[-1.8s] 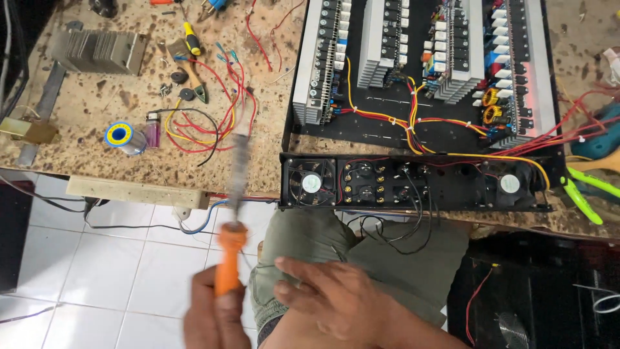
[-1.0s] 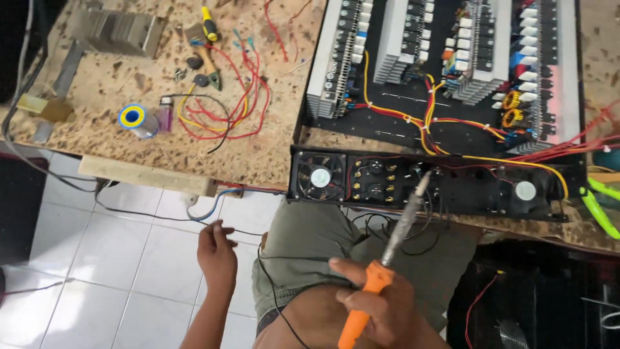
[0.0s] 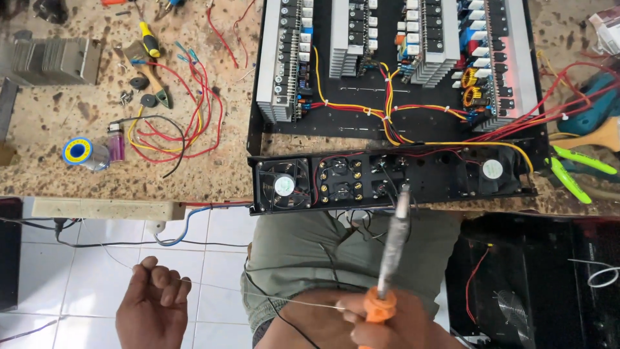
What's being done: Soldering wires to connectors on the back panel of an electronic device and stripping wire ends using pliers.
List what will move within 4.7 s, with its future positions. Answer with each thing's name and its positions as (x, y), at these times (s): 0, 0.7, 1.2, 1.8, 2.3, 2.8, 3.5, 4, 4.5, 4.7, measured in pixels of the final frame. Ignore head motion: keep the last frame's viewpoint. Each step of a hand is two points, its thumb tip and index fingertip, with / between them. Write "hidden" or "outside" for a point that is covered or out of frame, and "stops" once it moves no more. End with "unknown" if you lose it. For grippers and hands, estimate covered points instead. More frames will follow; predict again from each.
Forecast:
orange soldering iron: (381, 299) (458, 284) (522, 262) (434, 246) (429, 242) stops
thin solder wire strand: (218, 287) (307, 279) (322, 202) (327, 186) (327, 186) (326, 183) (327, 181) (330, 180) (332, 177) (333, 176)
left hand: (142, 265)/(152, 265) (322, 286)/(327, 277) (313, 208)/(312, 206) (323, 190)/(318, 196) (320, 189)/(316, 197) (322, 187)/(317, 196) (323, 184)/(318, 196) (325, 182)/(324, 189) (329, 180)/(326, 186) (332, 180)/(328, 183)
right hand: (348, 329)/(341, 317) (423, 322)/(426, 322) (514, 298)/(481, 305) (456, 263)/(455, 255) (457, 263)/(444, 244) (455, 265)/(444, 244) stops

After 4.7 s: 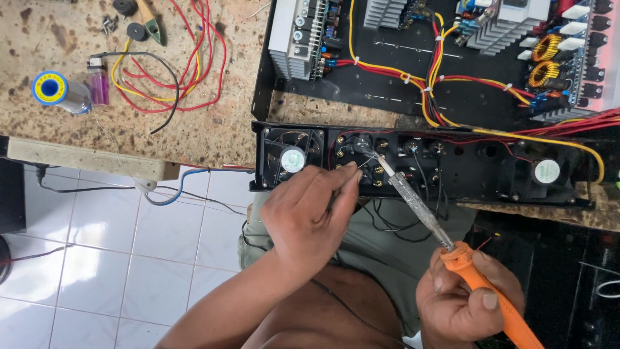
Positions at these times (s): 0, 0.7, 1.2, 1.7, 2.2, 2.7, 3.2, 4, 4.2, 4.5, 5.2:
orange soldering iron: (456, 256) (476, 267) (496, 274) (529, 287) (525, 276) (511, 278) (491, 282) (503, 250) (499, 221) (491, 209) (489, 208)
thin solder wire strand: (360, 167) (366, 243) (356, 246) hidden hidden hidden hidden hidden hidden hidden hidden
left hand: (358, 172)/(353, 175) (359, 245)/(362, 243) (363, 252)/(364, 242) (360, 146)/(358, 160) (370, 154)/(393, 154) (356, 167)/(376, 168) (344, 152)/(349, 159) (343, 149)/(348, 159) (346, 150)/(349, 158) (336, 148)/(345, 157) (339, 149)/(345, 155)
right hand: (486, 290)/(477, 261) (510, 308)/(498, 272) (511, 302)/(520, 291) (518, 306)/(540, 302) (505, 272)/(544, 308) (517, 315)/(522, 290) (498, 297)/(472, 296) (552, 265)/(523, 270) (558, 220)/(535, 238) (542, 203)/(513, 216) (535, 201)/(506, 214)

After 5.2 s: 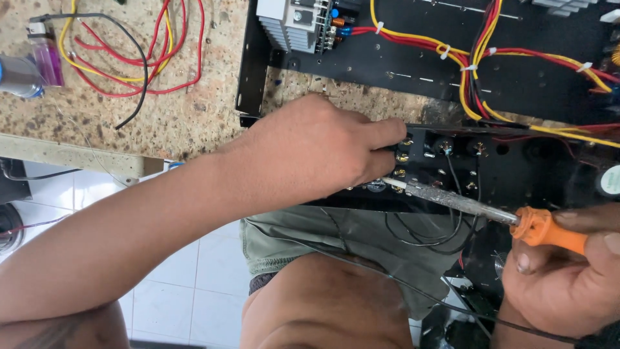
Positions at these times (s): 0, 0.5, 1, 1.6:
left hand: (347, 150)/(355, 159) (365, 148)/(357, 160) (365, 145)/(367, 158) (364, 140)/(373, 156)
right hand: (599, 226)/(552, 234) (588, 218)/(560, 224) (597, 222)/(566, 222) (605, 223)/(570, 222)

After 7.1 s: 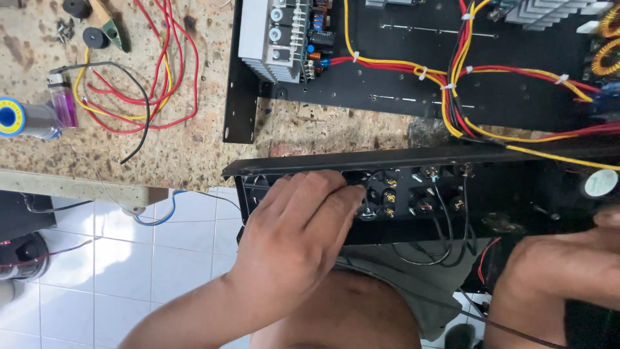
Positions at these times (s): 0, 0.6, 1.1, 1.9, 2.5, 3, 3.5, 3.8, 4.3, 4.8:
orange soldering iron: hidden (611, 302) (463, 75) (439, 65) outside outside outside outside outside outside
black back panel with fans and connectors: (446, 192) (440, 188) (432, 186) (429, 184) (434, 185) stops
left hand: (355, 197)/(356, 193) (359, 191)/(358, 185) (355, 197)/(354, 190) (354, 195)/(346, 201) (350, 192)/(370, 173) unknown
right hand: outside/(593, 256) outside/(571, 218) (401, 174)/(429, 118) (380, 169)/(407, 103) (488, 226)/outside (525, 338)/outside outside outside (321, 305)/(308, 284) (344, 266)/(337, 235)

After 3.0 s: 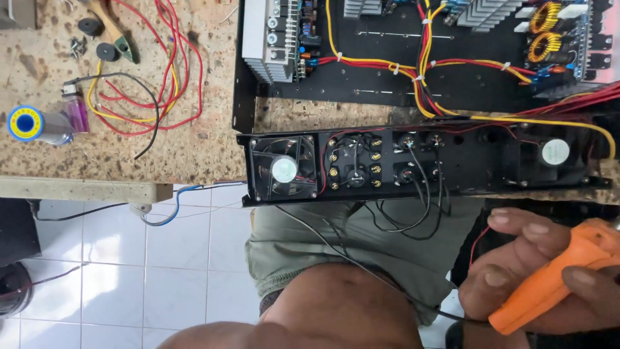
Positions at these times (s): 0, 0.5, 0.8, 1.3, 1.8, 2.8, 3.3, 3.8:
orange soldering iron: (581, 254) (309, 276) (13, 297) outside outside stops
short black wire: (148, 90) (148, 90) (148, 90) (148, 90) (148, 90) (148, 90) (145, 161) (141, 243)
right hand: (508, 263)/(567, 270) (294, 331)/(291, 319) outside/(104, 340) (328, 286)/(314, 269) (346, 248)/(337, 221) (345, 251)/(334, 228) (349, 267)/(334, 248) (325, 285)/(310, 274)

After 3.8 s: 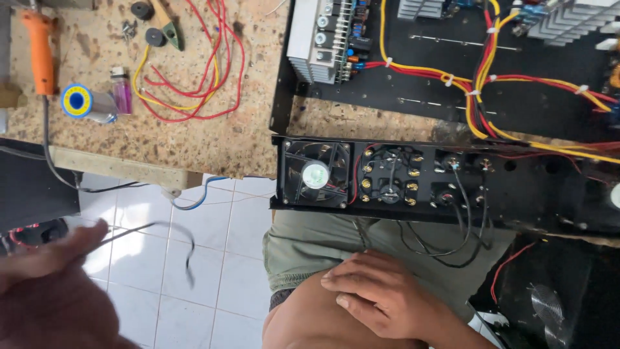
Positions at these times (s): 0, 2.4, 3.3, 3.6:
short black wire: (170, 226) (320, 298) (359, 282) (358, 284)
green-handled pliers: hidden outside (390, 298) (388, 298)
left hand: (9, 346)/(28, 313) (301, 293)/(309, 295) (350, 305)/(354, 299) (355, 302)/(355, 302)
right hand: (340, 295)/(327, 282) outside (395, 297)/(377, 269) (394, 301)/(377, 267)

